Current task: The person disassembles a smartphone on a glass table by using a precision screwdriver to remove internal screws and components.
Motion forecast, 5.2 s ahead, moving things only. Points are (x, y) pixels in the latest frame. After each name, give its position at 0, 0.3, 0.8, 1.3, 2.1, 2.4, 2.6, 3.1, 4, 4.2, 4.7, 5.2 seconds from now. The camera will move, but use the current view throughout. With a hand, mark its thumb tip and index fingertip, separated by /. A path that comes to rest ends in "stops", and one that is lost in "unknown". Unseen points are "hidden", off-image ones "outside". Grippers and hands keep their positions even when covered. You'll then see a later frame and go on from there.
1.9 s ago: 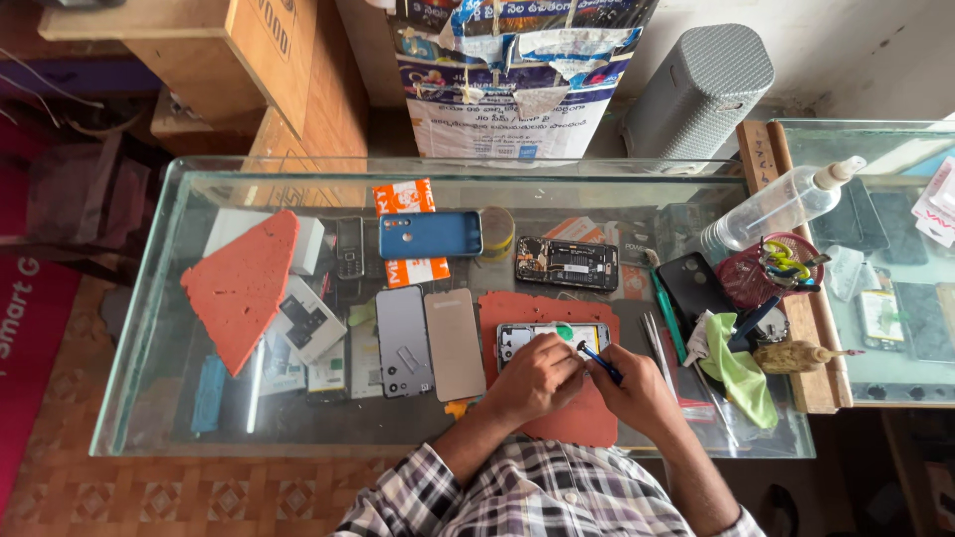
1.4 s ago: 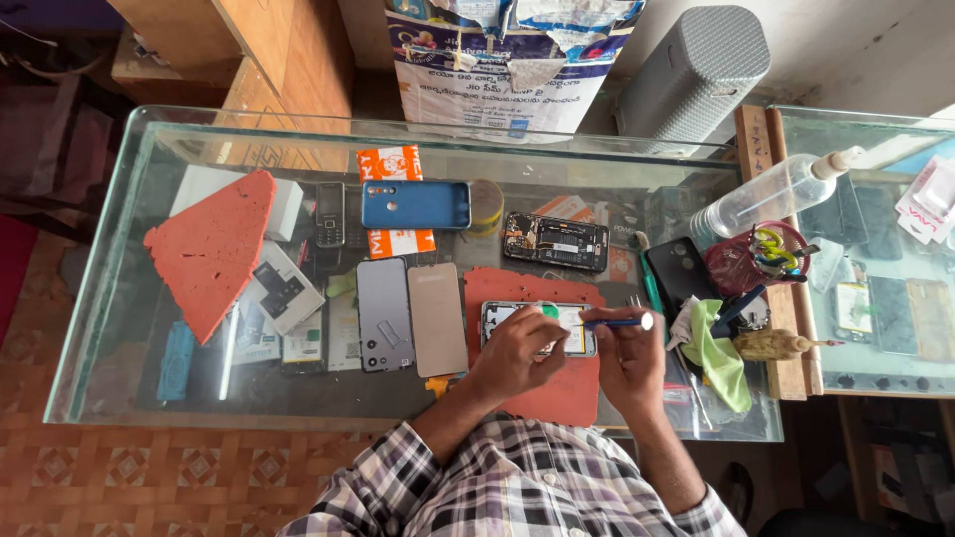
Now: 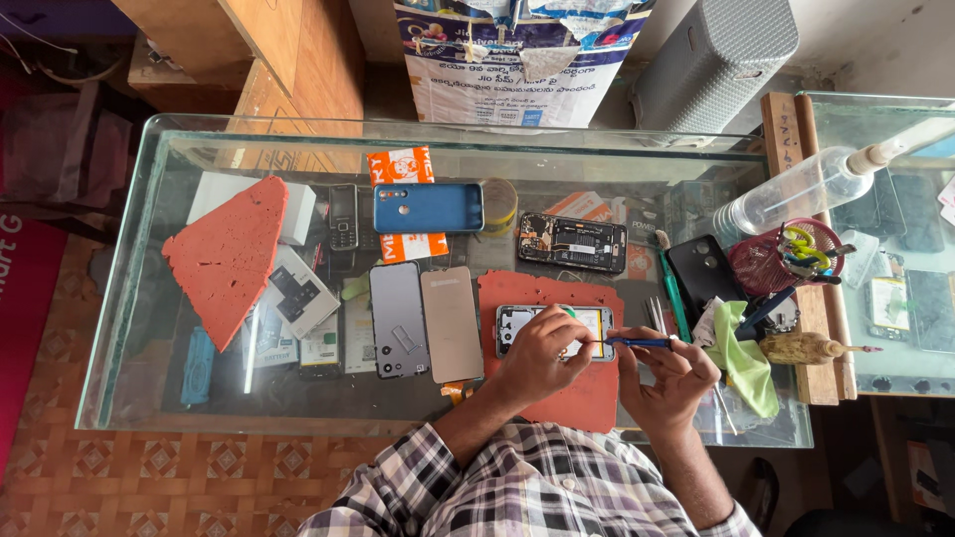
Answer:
blue precision screwdriver: (639, 342) (631, 344) (614, 344) (632, 348) (630, 348) (632, 347) (634, 346) (633, 349) stops
left hand: (593, 348)/(589, 340) (593, 345)/(586, 340) (596, 345)/(589, 341) (583, 361)/(605, 350) (591, 360)/(604, 351) (596, 361)/(599, 344) (604, 372)/(593, 332) (596, 366)/(584, 331) stops
right hand: (622, 347)/(669, 341) (615, 350)/(654, 347) (616, 352)/(637, 350) (631, 357)/(657, 342) (628, 358)/(654, 344) (630, 357)/(658, 343) (630, 358)/(658, 342) (629, 358)/(657, 346) (628, 358)/(659, 349) (619, 360)/(654, 349) stops

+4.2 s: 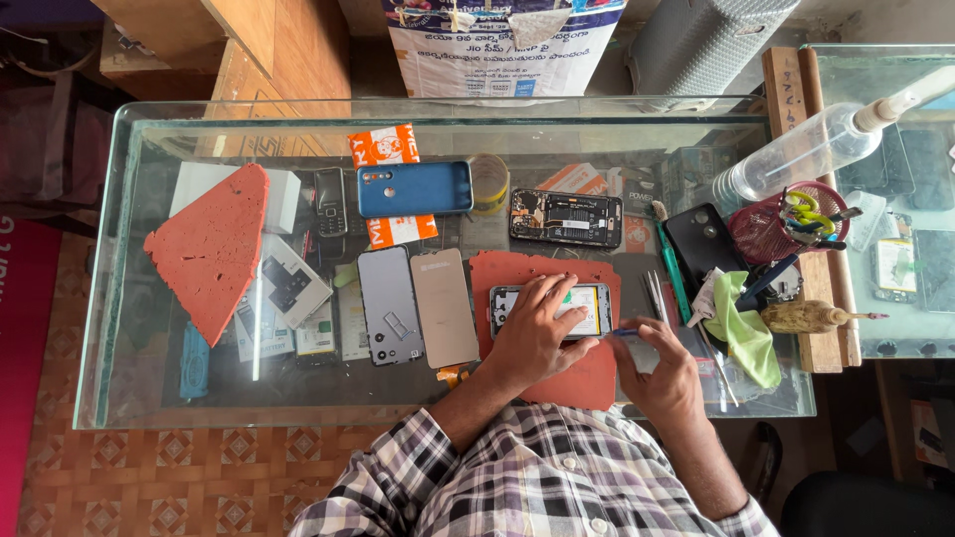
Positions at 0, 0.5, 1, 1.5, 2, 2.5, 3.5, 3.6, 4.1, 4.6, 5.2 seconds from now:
blue precision screwdriver: (625, 333) (627, 331) (627, 333) (631, 330) (626, 330) (634, 335) (637, 331) (634, 331) (658, 334) (676, 343) (659, 343)
left hand: (594, 345)/(582, 310) (595, 346)/(581, 313) (589, 347)/(581, 313) (596, 343)/(584, 309) (602, 347)/(579, 311) (533, 269)/(534, 268) (531, 264)/(531, 258) (544, 270)/(538, 266) (553, 257)/(549, 260) (611, 328)/(590, 307) (609, 333)/(589, 305)
right hand: (616, 340)/(651, 329) (621, 337)/(652, 329) (608, 334)/(649, 323) (613, 329)/(632, 330) (615, 346)/(654, 335) (616, 332)/(660, 329) (626, 339)/(659, 327) (629, 341)/(660, 330) (636, 337)/(682, 334) (652, 339)/(721, 350) (638, 340)/(695, 351)

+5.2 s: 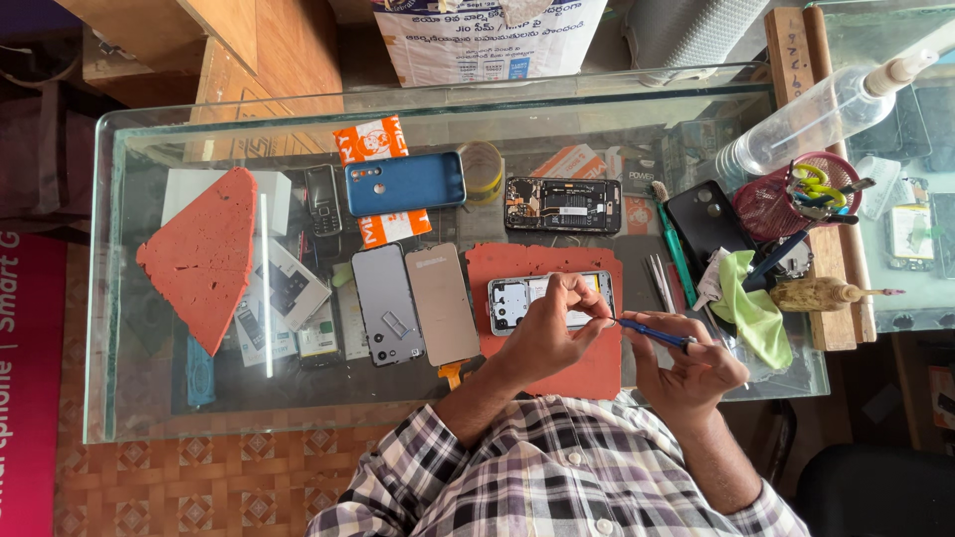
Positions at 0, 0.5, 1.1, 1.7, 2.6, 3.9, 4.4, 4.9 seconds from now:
blue precision screwdriver: (655, 333) (630, 285) (623, 273) (614, 272) (618, 267) (623, 277) (624, 275) (640, 313)
left hand: (605, 323)/(583, 294) (602, 294)/(585, 264) (583, 294)/(584, 261) (607, 350)/(583, 282) (609, 347)/(580, 293) (559, 259)/(552, 269) (569, 300)/(560, 292) (582, 320)/(558, 300)
right hand: (633, 330)/(691, 340) (625, 296)/(656, 286) (615, 278)/(648, 269) (609, 276)/(636, 263) (610, 276)/(634, 250) (615, 285)/(646, 268) (613, 281)/(652, 266) (618, 320)/(677, 313)

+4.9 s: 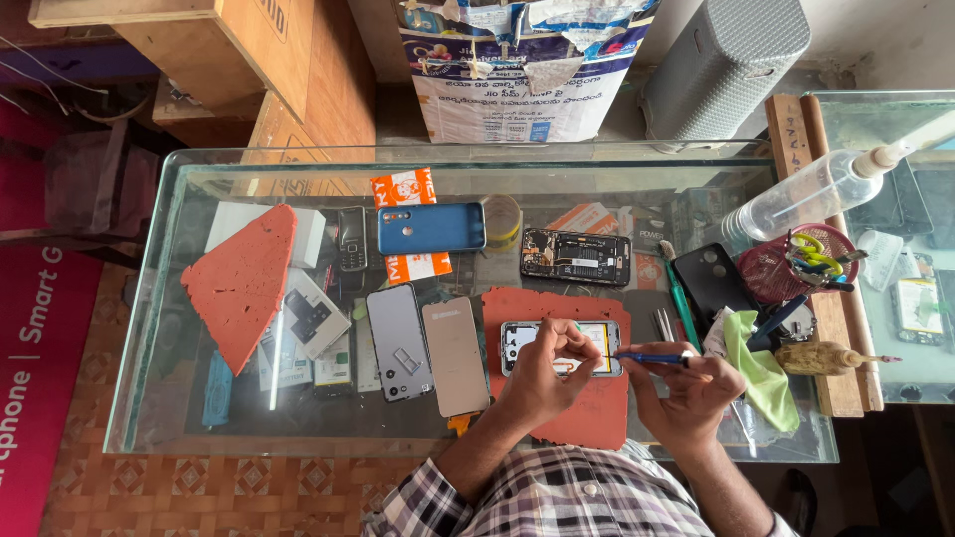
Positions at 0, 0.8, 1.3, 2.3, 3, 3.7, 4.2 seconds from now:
blue precision screwdriver: (654, 358) (634, 354) (644, 348) stops
left hand: (597, 361)/(575, 339) (608, 360)/(589, 335) (598, 371)/(609, 340) (603, 365)/(604, 324) (608, 363)/(608, 357) stops
right hand: (632, 364)/(689, 359) (629, 365)/(662, 353) (641, 359)/(669, 346) (641, 355)/(669, 341) (634, 352)/(671, 338) (622, 347)/(655, 335) (624, 348)/(658, 337)

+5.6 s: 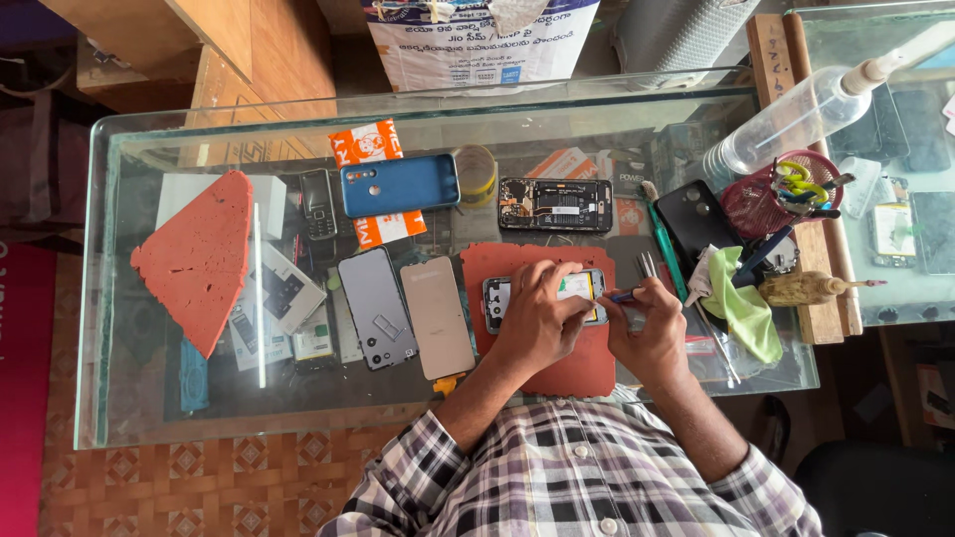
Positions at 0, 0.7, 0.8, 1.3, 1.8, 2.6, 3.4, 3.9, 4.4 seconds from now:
blue precision screwdriver: (619, 297) (617, 294) (623, 293) (613, 288) (611, 284) (625, 293) (635, 311) (628, 317) (630, 326)
left hand: (586, 314)/(588, 308) (597, 325)/(601, 299) (599, 325)/(606, 300) (600, 315)/(603, 291) (581, 308)/(584, 291) (606, 316)/(607, 295) (598, 320)/(590, 287) (574, 306)/(571, 268) (341, 317)/(332, 308)
right hand: (608, 299)/(645, 286) (613, 300)/(643, 287) (612, 296)/(647, 283) (608, 296)/(613, 289) (600, 291)/(609, 279) (610, 295)/(639, 284) (627, 319)/(663, 313) (617, 323)/(654, 314) (620, 336)/(652, 323)

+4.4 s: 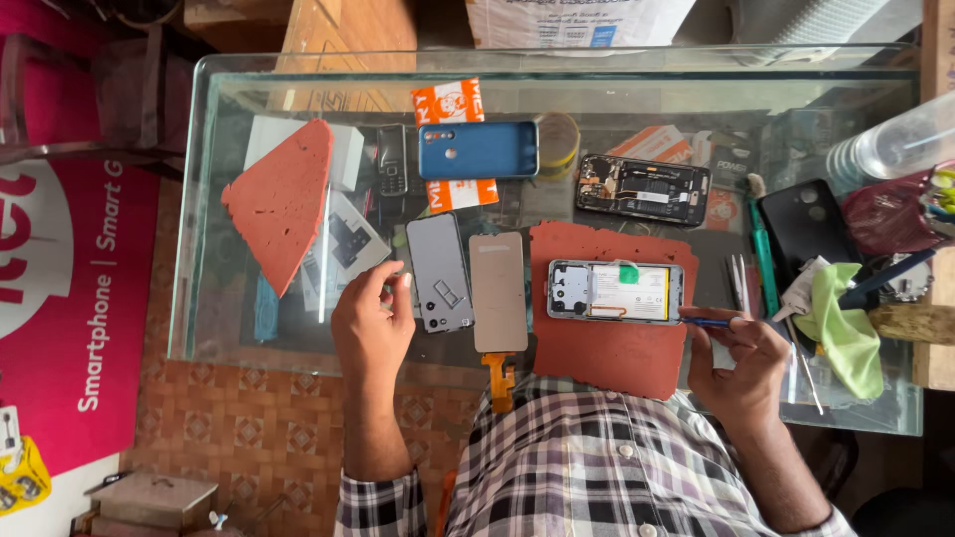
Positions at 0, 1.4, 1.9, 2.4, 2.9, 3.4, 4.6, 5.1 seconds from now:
blue precision screwdriver: (709, 322) (709, 304) (730, 314) (734, 315) (719, 344) (710, 344) (696, 278) (694, 277)
left hand: (404, 275)/(396, 264) (446, 295)/(442, 292) (458, 305)/(446, 293) (490, 306)/(483, 303) (638, 342)/(620, 320) (643, 342)/(619, 318) (646, 287)/(666, 256) (642, 289)/(667, 260)
right hand: (694, 330)/(737, 323) (708, 320)/(714, 302) (722, 320)/(740, 310) (721, 320)/(773, 290) (702, 352)/(778, 344) (696, 354)/(763, 348) (694, 287)/(729, 271) (692, 287)/(726, 271)

